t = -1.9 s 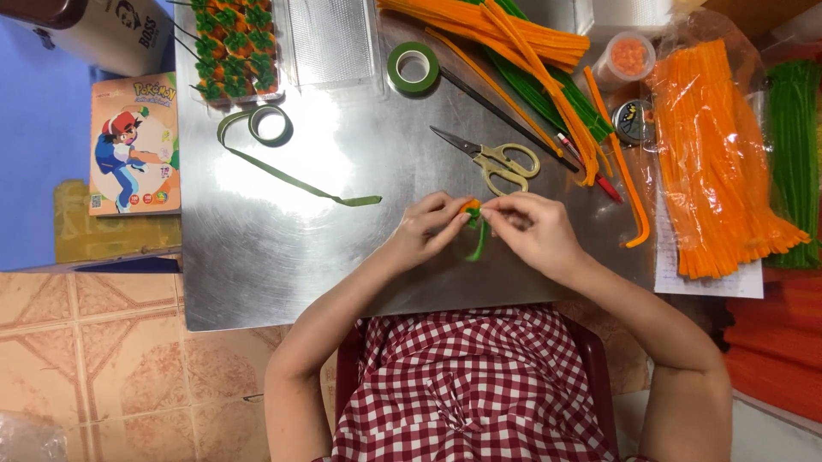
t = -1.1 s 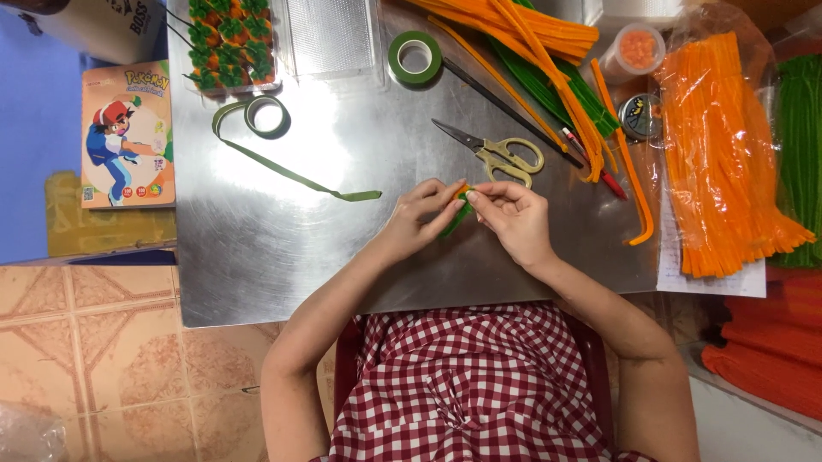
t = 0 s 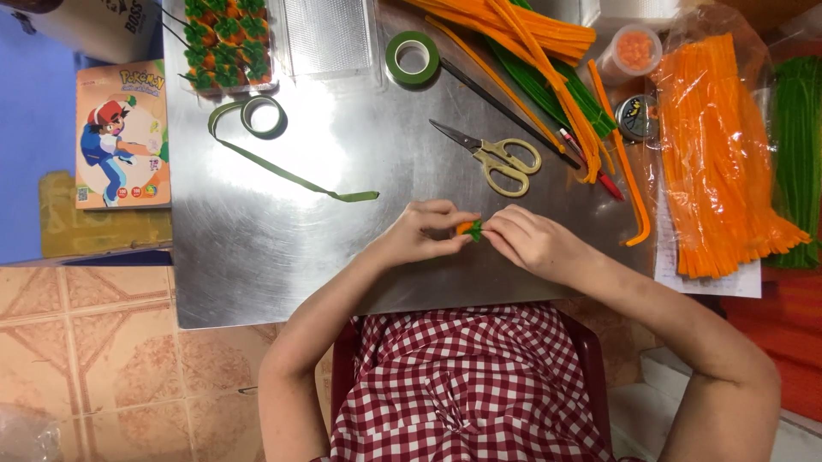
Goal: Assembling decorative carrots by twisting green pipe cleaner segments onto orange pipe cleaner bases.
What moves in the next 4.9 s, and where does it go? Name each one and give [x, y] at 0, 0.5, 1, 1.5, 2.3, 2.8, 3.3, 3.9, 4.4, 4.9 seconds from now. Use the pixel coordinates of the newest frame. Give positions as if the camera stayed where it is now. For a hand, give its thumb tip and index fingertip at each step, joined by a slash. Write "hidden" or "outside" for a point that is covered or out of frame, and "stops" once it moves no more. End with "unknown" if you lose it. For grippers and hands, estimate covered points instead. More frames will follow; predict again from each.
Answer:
orange pipe cleaner carrot with green top: [469, 230] [461, 233] [467, 215] [464, 206] [470, 203] [465, 199] [458, 203] [453, 195] [460, 202] [468, 207]
left hand: [470, 239]/[481, 218] [467, 242]/[479, 224] [464, 224]/[472, 212] [465, 211]/[466, 203] [469, 206]/[472, 199] [460, 209]/[465, 178] [458, 208]/[468, 189] [458, 195]/[458, 181] [461, 203]/[465, 190] [469, 209]/[472, 192]
right hand: [484, 232]/[484, 224] [486, 236]/[476, 231] [478, 222]/[476, 214] [474, 213]/[472, 208] [480, 212]/[477, 203] [479, 198]/[479, 190] [466, 198]/[467, 189] [479, 203]/[466, 197] [486, 209]/[477, 204] [490, 210]/[480, 204]

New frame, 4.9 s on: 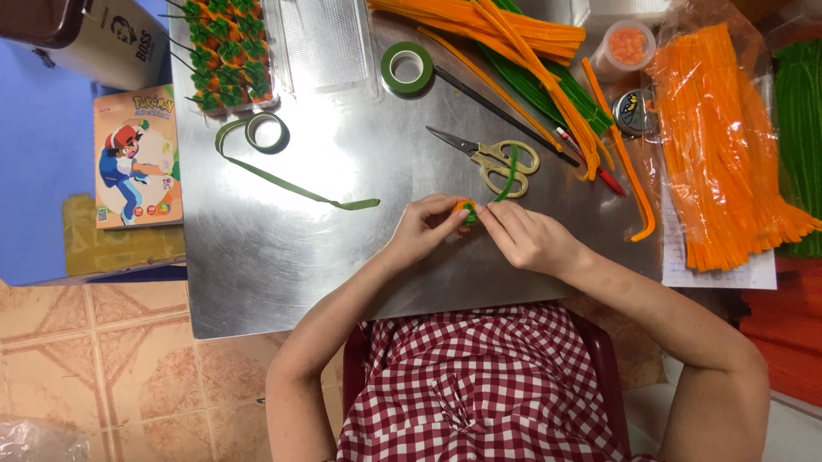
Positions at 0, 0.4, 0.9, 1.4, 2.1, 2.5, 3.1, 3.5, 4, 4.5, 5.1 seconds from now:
orange pipe cleaner carrot with green top: [467, 210] [471, 214] [468, 210] [469, 234] [478, 238] [475, 239] [471, 218] [472, 217] [472, 227] [462, 212] [464, 215]
left hand: [469, 213]/[472, 196] [469, 219]/[472, 199] [467, 219]/[471, 189] [467, 245]/[481, 216] [475, 245]/[488, 232] [476, 244]/[494, 223] [470, 226]/[476, 197] [469, 226]/[474, 196] [473, 242]/[483, 215] [463, 215]/[465, 199] [467, 218]/[467, 202]
right hand: [489, 213]/[479, 207] [484, 216]/[480, 208] [476, 202]/[477, 202] [489, 235]/[478, 227] [492, 245]/[495, 256] [498, 252]/[487, 243] [485, 231]/[485, 227] [484, 231]/[482, 227] [487, 241]/[486, 239] [477, 235]/[475, 221] [468, 233]/[470, 224]

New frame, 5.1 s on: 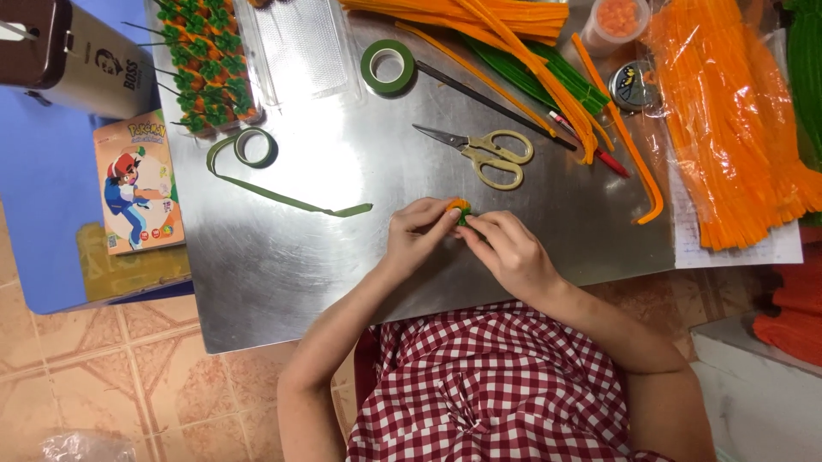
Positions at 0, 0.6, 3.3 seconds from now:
orange pipe cleaner carrot with green top: [460, 209] [453, 204] [421, 196]
left hand: [463, 213]/[462, 196] [457, 209]/[454, 193] [391, 167]/[400, 174]

